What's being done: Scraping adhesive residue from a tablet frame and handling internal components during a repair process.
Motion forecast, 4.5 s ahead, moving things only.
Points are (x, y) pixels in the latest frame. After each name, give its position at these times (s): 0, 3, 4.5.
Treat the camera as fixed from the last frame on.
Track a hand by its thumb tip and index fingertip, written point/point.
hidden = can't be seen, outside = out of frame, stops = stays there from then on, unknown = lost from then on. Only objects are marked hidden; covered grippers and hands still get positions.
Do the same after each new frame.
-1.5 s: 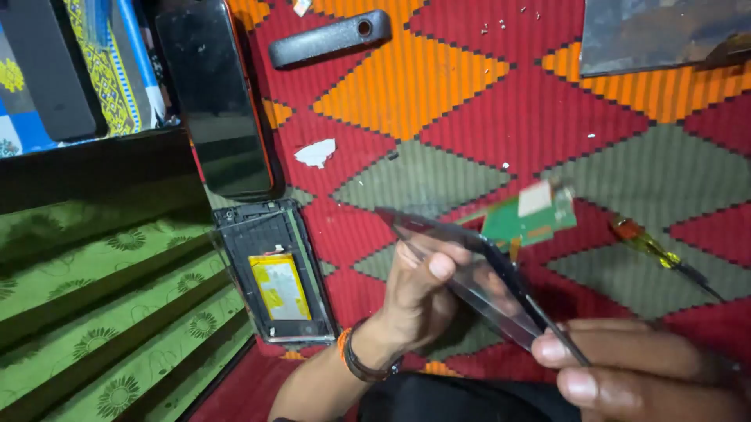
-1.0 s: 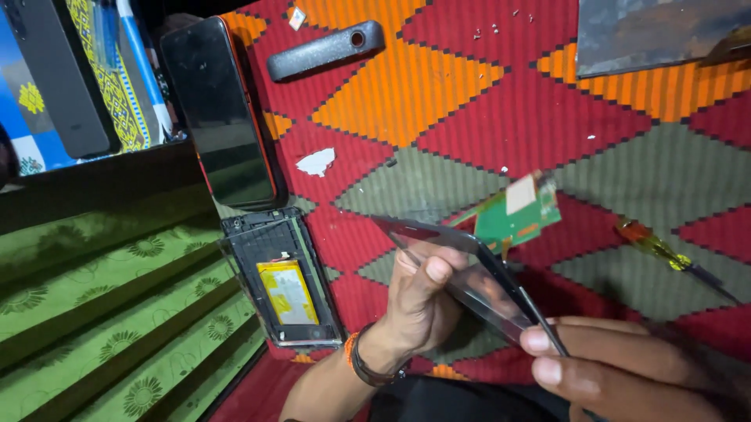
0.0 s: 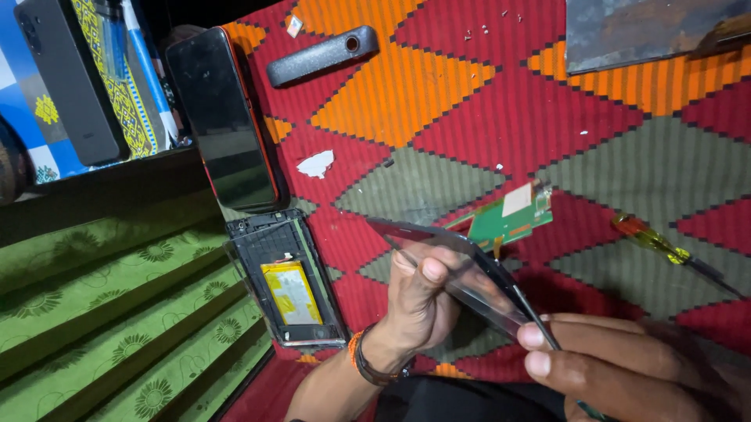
black tablet frame with clear glass: (458, 274) (485, 295) (504, 288)
green circuit board: (509, 216) (561, 231) (571, 210)
blue-handled screwdriver: (552, 340) outside outside
left hand: (431, 266)/(458, 265) (534, 344)/(586, 319) (539, 244)/(564, 182)
right hand: (555, 386)/(550, 363) outside outside

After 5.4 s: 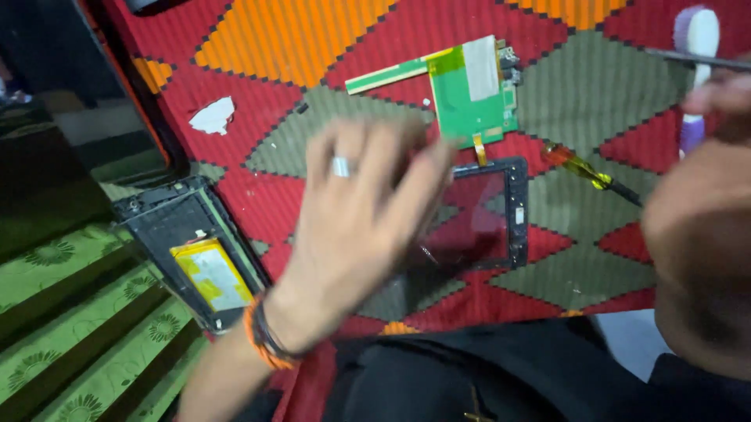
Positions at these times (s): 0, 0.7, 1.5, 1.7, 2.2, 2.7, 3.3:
black tablet frame with clear glass: (440, 220) (413, 232) (406, 227) stops
blue-handled screwdriver: (710, 61) (593, 223) (587, 196) (558, 253) (516, 281) (581, 190) (525, 287)
left hand: (438, 172)/(450, 133) (456, 255)/(451, 177) (426, 224)/(442, 170) (428, 227)/(440, 173) (447, 237)/(447, 175) (452, 240)/(449, 175) (448, 232)/(447, 174)
right hand: (691, 188)/(721, 109) (562, 255)/(563, 200) (559, 241)/(544, 182) (525, 244)/(532, 226) (497, 264)/(507, 254) (543, 219)/(533, 191) (501, 261)/(506, 249)

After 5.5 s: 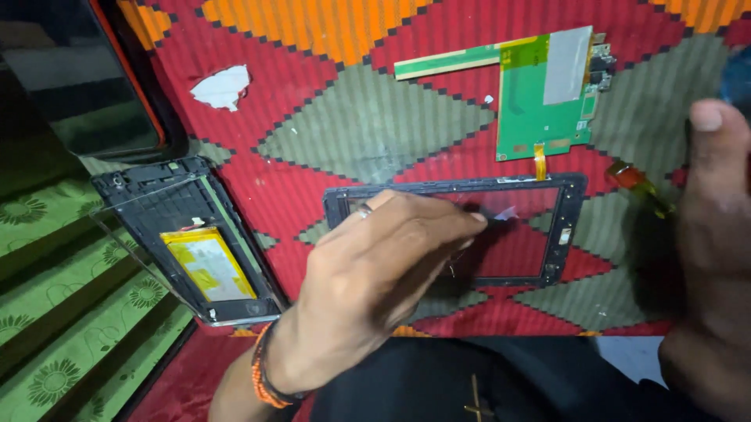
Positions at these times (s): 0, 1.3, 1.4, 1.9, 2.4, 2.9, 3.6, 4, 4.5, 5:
black tablet frame with clear glass: (455, 232) (428, 220) (429, 221) (432, 226) (440, 225) (436, 225) (445, 228) (447, 228) (442, 228) (439, 226)
blue-handled screwdriver: (738, 82) (683, 89) stops
left hand: (462, 254)/(477, 223) (471, 224)/(466, 193) (472, 231)/(464, 189) (468, 253)/(467, 190) (490, 247)/(481, 193) (489, 235)/(491, 179) (498, 245)/(497, 179) (484, 266)/(481, 179) (483, 260)/(475, 180) (478, 253)/(473, 180)
right hand: (721, 115)/(703, 117) (562, 223)/(545, 205) (545, 216)/(520, 186) (556, 237)/(517, 205) (530, 190)/(535, 188) (552, 228)/(525, 185) (549, 202)/(526, 188) (546, 208)/(527, 186) (530, 185)/(518, 185) (513, 196)/(512, 189)

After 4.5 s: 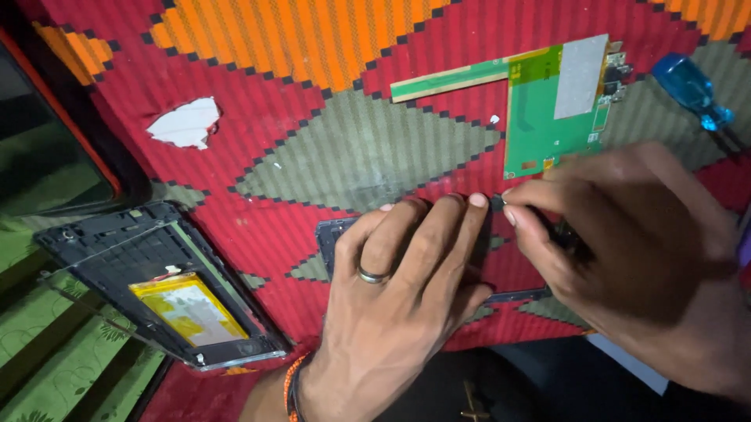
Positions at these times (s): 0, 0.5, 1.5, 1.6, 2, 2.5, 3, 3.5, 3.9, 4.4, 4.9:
left hand: (487, 281)/(477, 201) (482, 274)/(476, 202) (485, 277)/(468, 207) (480, 270)/(463, 209) (503, 267)/(495, 255) (510, 290)/(508, 280) (519, 313)/(512, 293) (516, 321)/(515, 303) (487, 293)/(494, 267) (483, 309)/(481, 223) (471, 296)/(481, 219)
right hand: (529, 196)/(520, 201) (512, 208)/(513, 205) (539, 223)/(541, 212) (529, 230)/(555, 193) (540, 283)/(569, 257) (548, 301)/(583, 294) (539, 342)/(570, 318) (532, 325)/(549, 316) (596, 287)/(606, 258) (564, 237)/(577, 249) (518, 200)/(507, 207)

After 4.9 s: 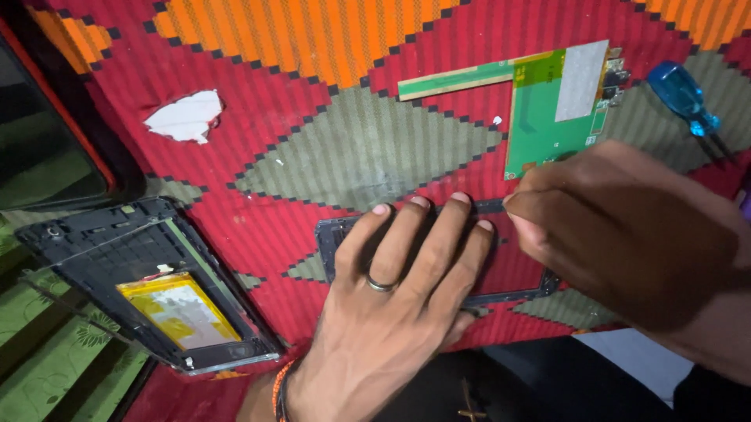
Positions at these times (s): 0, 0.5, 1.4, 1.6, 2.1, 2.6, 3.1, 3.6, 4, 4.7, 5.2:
black tablet frame with clear glass: (444, 254) (446, 256) (444, 254) (444, 253) (449, 254) (452, 254) (452, 255) (452, 254) (453, 254) (459, 254) (459, 253)
green circuit board: (559, 109) (559, 109) (559, 109) (559, 122) (581, 130) stops
left hand: (470, 297)/(482, 220) (467, 285)/(484, 221) (471, 293)/(485, 219) (475, 299)/(482, 220) (472, 304)/(490, 221) (474, 302)/(488, 219) (475, 311)/(488, 222) (471, 303)/(490, 222) (471, 307)/(491, 222) (480, 311)/(495, 225) (479, 314)/(496, 223)
right hand: (519, 200)/(509, 207) (543, 251)/(519, 209) (520, 219)/(527, 206) (534, 207)/(536, 209) (550, 194)/(553, 202) (536, 189)/(554, 191) (539, 209)/(540, 202) (550, 199)/(540, 187) (541, 205)/(523, 188) (545, 195)/(538, 192) (556, 194)/(533, 194)

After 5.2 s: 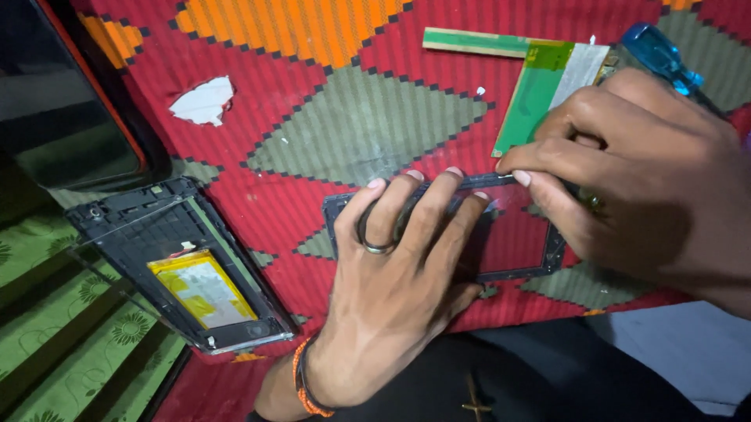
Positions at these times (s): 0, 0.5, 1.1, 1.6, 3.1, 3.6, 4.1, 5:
black tablet frame with clear glass: (447, 230) (446, 230) (448, 230) (448, 230) (450, 242) (455, 243) (454, 243) (478, 273)
green circuit board: (552, 96) (552, 96) (552, 96) (552, 96) (521, 105) (520, 120) (518, 127) (539, 134)
left hand: (471, 291)/(478, 197) (468, 289)/(478, 197) (473, 290)/(481, 201) (473, 290)/(482, 200) (479, 298)/(503, 213) (497, 259)/(515, 230) (491, 261)/(508, 239) (496, 344)/(518, 238)
right hand: (542, 170)/(518, 170) (541, 174)/(520, 174) (570, 187)/(559, 171) (549, 181)/(521, 179) (571, 219)/(574, 186) (579, 216)/(572, 196) (587, 210)/(581, 210) (636, 194)/(602, 189)

